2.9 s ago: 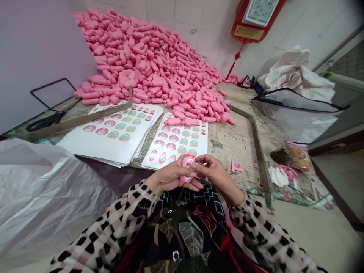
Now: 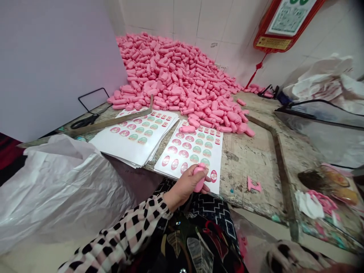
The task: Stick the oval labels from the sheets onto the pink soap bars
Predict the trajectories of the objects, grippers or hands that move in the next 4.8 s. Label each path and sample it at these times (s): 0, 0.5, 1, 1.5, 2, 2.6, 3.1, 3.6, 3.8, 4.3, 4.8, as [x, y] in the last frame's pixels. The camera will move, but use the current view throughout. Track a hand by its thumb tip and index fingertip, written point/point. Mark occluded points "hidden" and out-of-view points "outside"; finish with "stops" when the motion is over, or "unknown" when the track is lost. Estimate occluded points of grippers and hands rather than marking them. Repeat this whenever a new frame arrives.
pink soap bar: [199, 178] [199, 179] [207, 183] [213, 193] [213, 195] [213, 195] [212, 195] [212, 196] [211, 196] [210, 194] [194, 180]
pink oval label: [214, 176] [214, 176] [214, 176] [214, 176] [214, 176] [214, 176] [214, 176] [214, 176] [214, 176] [221, 169] [198, 179]
left hand: [208, 169]/[207, 171] [208, 173]/[207, 173] [209, 189]/[211, 184] [209, 196]/[217, 185] [209, 196]/[219, 185] [208, 197]/[218, 185] [208, 197]/[222, 185] [209, 197]/[221, 185] [210, 197]/[220, 186] [213, 198]/[220, 183] [190, 160]/[203, 167]

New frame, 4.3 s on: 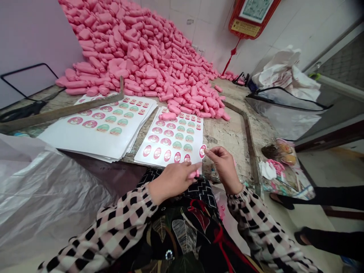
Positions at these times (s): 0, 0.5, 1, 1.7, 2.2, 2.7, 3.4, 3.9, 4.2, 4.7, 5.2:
pink soap bar: [193, 174] [177, 164] [178, 164] [182, 169] [199, 176] hidden hidden hidden hidden hidden hidden
pink soap bar: [168, 116] [168, 116] [168, 116] [168, 116] [168, 116] [168, 116] [166, 116] [172, 142] [172, 151] [185, 178] [185, 181]
pink oval label: [202, 152] [181, 164] [178, 164] [182, 170] [199, 180] hidden hidden hidden hidden hidden hidden
small thin blade tool: hidden hidden hidden hidden hidden [233, 217] [206, 176] [182, 139] [196, 156] [195, 156] [194, 159]
left hand: [196, 178]/[202, 164] [171, 146]/[186, 151] [172, 147]/[186, 152] [192, 169]/[192, 157] [207, 200]/[204, 165] [205, 189]/[209, 183] [173, 152]/[176, 147] [172, 142]/[174, 138] [182, 156]/[183, 152] [180, 182]/[191, 167] [181, 183]/[192, 169]
right hand: [208, 150]/[210, 153] [187, 161]/[190, 163] [183, 162]/[186, 164] [192, 164]/[190, 164] [205, 172]/[203, 171] [232, 215]/[232, 209] [174, 119]/[170, 115] [178, 143]/[173, 144] [197, 158]/[192, 158] [197, 157]/[196, 158] [197, 158]/[196, 160]

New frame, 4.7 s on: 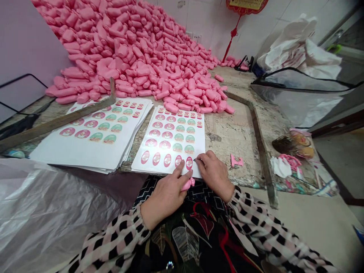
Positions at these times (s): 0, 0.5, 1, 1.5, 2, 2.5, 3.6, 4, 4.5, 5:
pink soap bar: [188, 184] [187, 187] [189, 187] [188, 186] [189, 187] [170, 177] [170, 179] [178, 185] [225, 188] hidden
pink oval label: [189, 163] [189, 163] [189, 163] [189, 163] [191, 160] [179, 175] [172, 180] [178, 188] hidden hidden
small thin blade tool: [196, 159] [196, 162] hidden hidden hidden hidden hidden hidden [235, 190] [246, 179]
left hand: [182, 189]/[193, 172] [183, 190]/[194, 173] [185, 190]/[196, 171] [185, 189]/[197, 169] [186, 191]/[196, 174] [164, 161]/[179, 164] [164, 162]/[180, 165] [175, 171]/[184, 171] [197, 198]/[198, 175] [194, 185]/[198, 179]
right hand: [199, 160]/[198, 161] [199, 162]/[198, 163] [197, 163]/[197, 166] [194, 162]/[197, 165] [195, 159]/[200, 161] [187, 173]/[192, 175] [177, 182]/[184, 180] [179, 177]/[180, 176] [226, 190]/[225, 184] [248, 182]/[244, 178]

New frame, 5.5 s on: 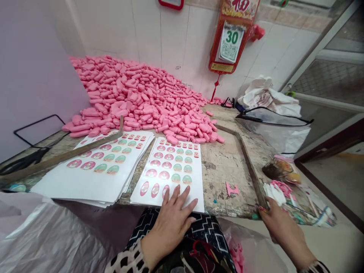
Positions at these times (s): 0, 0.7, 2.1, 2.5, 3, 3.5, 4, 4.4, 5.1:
pink soap bar: hidden hidden [225, 164] [225, 164] [212, 176] [167, 233] [174, 218] [176, 222] [177, 220]
L-shaped metal bar: [248, 160] [237, 133] [251, 165] [246, 162] stops
small thin blade tool: hidden hidden hidden hidden hidden [181, 219] [186, 186] [185, 189] hidden
left hand: [189, 216]/[197, 202] [185, 223]/[197, 202] [187, 220]/[197, 201] [189, 221]/[197, 202] [188, 210]/[191, 191] [181, 241]/[188, 234] [175, 219]/[179, 201] [176, 223]/[183, 204] [176, 221]/[185, 200]
right hand: [264, 207]/[266, 200] [238, 146]/[238, 150] [267, 210]/[266, 200] [239, 168]/[240, 169] [215, 184]/[211, 176] [175, 225]/[170, 207] [188, 187]/[187, 187] [187, 188]/[187, 188] [184, 192]/[186, 195]

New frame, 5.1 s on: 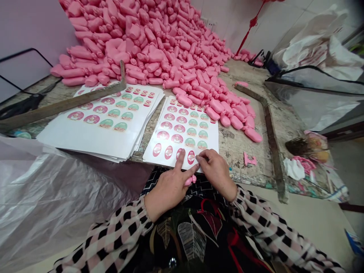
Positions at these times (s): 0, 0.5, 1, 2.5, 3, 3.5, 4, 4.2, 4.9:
pink soap bar: [190, 180] [189, 180] [187, 182] [173, 176] [180, 177] [196, 189] [208, 197] [215, 198] [238, 196]
pink oval label: [191, 157] [190, 156] [196, 150] [175, 175] [181, 177] [196, 192] [211, 194] [217, 195] [238, 198]
small thin blade tool: hidden hidden hidden hidden hidden hidden [217, 198] [221, 197] [231, 194]
left hand: [188, 181]/[199, 163] [189, 180]/[198, 162] [185, 183]/[198, 168] [164, 154]/[185, 161] [168, 154]/[189, 165] [208, 200]/[201, 168] [211, 216]/[213, 176] [224, 213]/[222, 179] [224, 202]/[225, 187]
right hand: [198, 156]/[199, 159] [196, 154]/[200, 157] [200, 148]/[205, 152] [182, 175]/[188, 172] [187, 172]/[188, 171] [199, 184]/[196, 182] [206, 205]/[210, 197] [210, 202]/[216, 199] [247, 191]/[244, 192]

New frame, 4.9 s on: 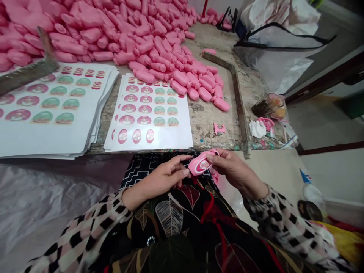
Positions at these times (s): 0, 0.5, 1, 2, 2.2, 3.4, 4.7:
pink soap bar: [201, 163] [187, 161] [182, 156] hidden hidden hidden hidden
pink soap bar: [179, 87] [179, 87] [179, 87] [179, 87] [179, 87] [146, 154] [162, 158]
pink oval label: [203, 165] [189, 163] [183, 156] hidden hidden hidden hidden
pink oval label: [150, 136] [150, 136] [150, 136] [150, 136] [150, 136] [150, 136] [144, 130]
small thin blade tool: [196, 163] [203, 159] [199, 150] [191, 134] [179, 89] [159, 132] hidden
left hand: [190, 172]/[193, 159] [185, 170]/[190, 164] [179, 163]/[184, 158] [183, 167]/[185, 160] [177, 164]/[181, 157] [141, 154]/[142, 147] [150, 163]/[156, 144]
right hand: [209, 156]/[208, 159] [192, 167]/[193, 156] [190, 156]/[189, 143] [189, 132]/[184, 126] [183, 91]/[181, 93] [159, 132]/[159, 133] [146, 125]/[155, 128]

